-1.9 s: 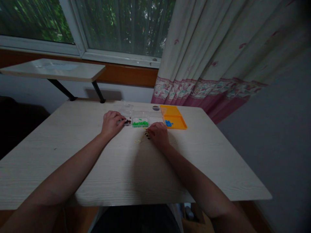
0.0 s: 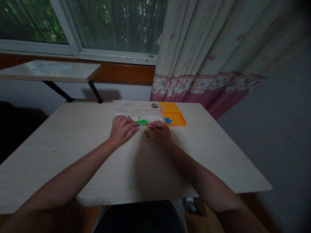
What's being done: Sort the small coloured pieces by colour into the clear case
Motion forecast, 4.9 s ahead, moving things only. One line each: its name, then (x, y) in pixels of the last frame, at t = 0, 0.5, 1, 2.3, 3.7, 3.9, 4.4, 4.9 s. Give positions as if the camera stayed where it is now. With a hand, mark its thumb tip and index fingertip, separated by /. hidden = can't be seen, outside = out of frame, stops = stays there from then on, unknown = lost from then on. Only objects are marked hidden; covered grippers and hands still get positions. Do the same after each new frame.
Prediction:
dark brown bead: (147, 125) (144, 129) (141, 131) (141, 130) (133, 122) (129, 120) hidden hidden
left hand: (136, 129)/(137, 125) (139, 132)/(140, 125) (139, 133)/(142, 128) (138, 132)/(140, 130) (131, 124)/(132, 121) (128, 120)/(129, 118) (124, 117)/(123, 117) (123, 117)/(123, 118)
right hand: (149, 125)/(148, 126) (146, 129)/(145, 131) (143, 132)/(143, 134) (144, 131)/(143, 134) (148, 129)/(145, 127) (151, 126)/(148, 125) stops

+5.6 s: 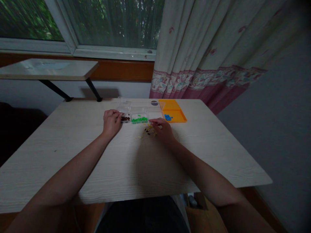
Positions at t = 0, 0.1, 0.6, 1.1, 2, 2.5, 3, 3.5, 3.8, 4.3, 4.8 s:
dark brown bead: (147, 131) (147, 131) (147, 131) (147, 131) (147, 131) (147, 128) (148, 124) (144, 127) (143, 128) (142, 129) (140, 125)
left hand: (121, 115)/(123, 114) (121, 115)/(124, 115) (122, 115)/(124, 114) (123, 115)/(125, 115) (126, 117)/(128, 115) (126, 117)/(129, 116) (131, 121)/(134, 120) (138, 129)/(141, 123) (139, 131)/(143, 125) (139, 131)/(142, 128) (138, 129)/(139, 125)
right hand: (152, 122)/(149, 121) (152, 123)/(149, 121) (148, 130)/(149, 130) (150, 131)/(150, 132) (149, 130)/(149, 130) (149, 128)/(148, 128) (149, 124)/(149, 125) (146, 127)/(145, 129) (144, 129)/(144, 131) (144, 130)/(143, 131) (147, 127)/(144, 127)

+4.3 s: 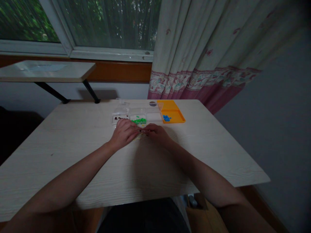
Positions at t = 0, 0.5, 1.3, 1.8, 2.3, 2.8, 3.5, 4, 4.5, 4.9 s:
dark brown bead: (140, 131) (138, 127) (127, 121) hidden hidden hidden hidden hidden hidden hidden
dark brown bead: (144, 131) (144, 131) (144, 130) (145, 129) (147, 125) (146, 124) (140, 130) (140, 128) (129, 120) (127, 120)
left hand: (138, 133)/(140, 130) (137, 130)/(138, 127) (126, 119)/(126, 117) (122, 117)/(122, 116) (120, 117)/(122, 113) (135, 128)/(137, 121) (138, 132)/(140, 128) (137, 131)/(140, 128) (127, 120)/(128, 118) (125, 118)/(126, 116)
right hand: (143, 131)/(141, 133) (146, 129)/(143, 129) (146, 131)/(145, 130) (146, 131)/(145, 130) (148, 125)/(147, 126) (146, 126)/(146, 126) (142, 131)/(141, 131) (143, 129)/(141, 130) (149, 134)/(149, 133) (149, 135)/(149, 135)

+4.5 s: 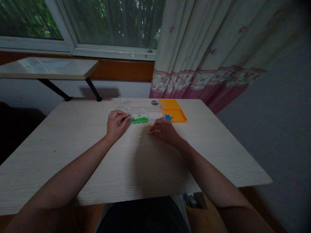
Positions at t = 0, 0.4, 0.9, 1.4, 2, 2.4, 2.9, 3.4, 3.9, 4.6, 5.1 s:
dark brown bead: (149, 134) (149, 133) (147, 132) (146, 131) (143, 131) (142, 130) (123, 116) hidden hidden hidden hidden
left hand: (129, 118)/(130, 116) (127, 116)/(128, 114) (123, 115)/(124, 114) (123, 115)/(124, 114) (140, 133)/(143, 129) (139, 132)/(141, 130) (123, 115)/(123, 115) (123, 116)/(123, 116) (123, 116)/(123, 116) (131, 122)/(133, 120) (140, 139)/(141, 136)
right hand: (150, 133)/(151, 132) (151, 134)/(151, 134) (150, 133)/(150, 133) (149, 131)/(148, 131) (145, 131)/(144, 131) (145, 130)/(143, 130) (153, 124)/(151, 125) (155, 124)/(154, 125) (156, 123)/(155, 124) (154, 126)/(153, 126) (148, 134)/(148, 132)

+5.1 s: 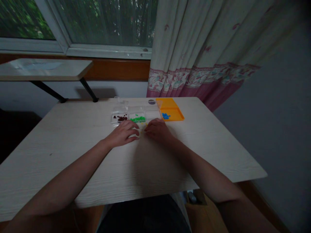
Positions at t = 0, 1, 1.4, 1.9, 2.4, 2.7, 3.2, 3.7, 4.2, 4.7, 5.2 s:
small pale bead: (137, 135) (137, 132) (136, 129) (136, 131) (138, 133) (140, 129) (157, 116) (157, 115) hidden hidden hidden
left hand: (138, 139)/(138, 136) (137, 130)/(136, 130) (133, 124)/(135, 125) (134, 125)/(136, 124) (135, 126)/(137, 125) (136, 128)/(137, 129) (137, 130)/(139, 127) (138, 132)/(142, 129) (139, 133)/(140, 130) (138, 133)/(138, 132) (138, 130)/(137, 129)
right hand: (146, 133)/(146, 131) (139, 136)/(138, 132) (138, 136)/(136, 130) (138, 135)/(137, 132) (139, 134)/(138, 134) (142, 130)/(141, 129) (160, 115)/(159, 115) (159, 116)/(158, 115) (158, 116)/(157, 114) (155, 118)/(153, 116) (147, 127)/(144, 124)

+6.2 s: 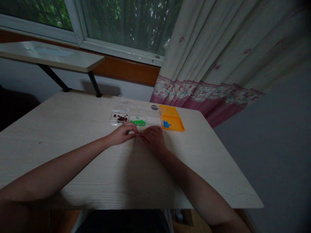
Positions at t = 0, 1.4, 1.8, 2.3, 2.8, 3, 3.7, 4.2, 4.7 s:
small pale bead: (139, 135) (144, 130) (158, 121) (158, 121) (158, 122) hidden hidden hidden hidden
left hand: (138, 135)/(137, 135) (136, 130)/(138, 131) (134, 130)/(136, 127) (134, 132)/(135, 132) (135, 132)/(134, 132) (134, 131)/(133, 131) (135, 128)/(133, 130) (138, 132)/(136, 135) (138, 133)/(135, 135)
right hand: (140, 136)/(139, 134) (146, 131)/(145, 130) (160, 121)/(158, 121) (160, 121)/(158, 122) (161, 121)/(160, 121) (162, 122)/(161, 120) (151, 127)/(149, 124) (142, 136)/(140, 134) (141, 135)/(140, 135)

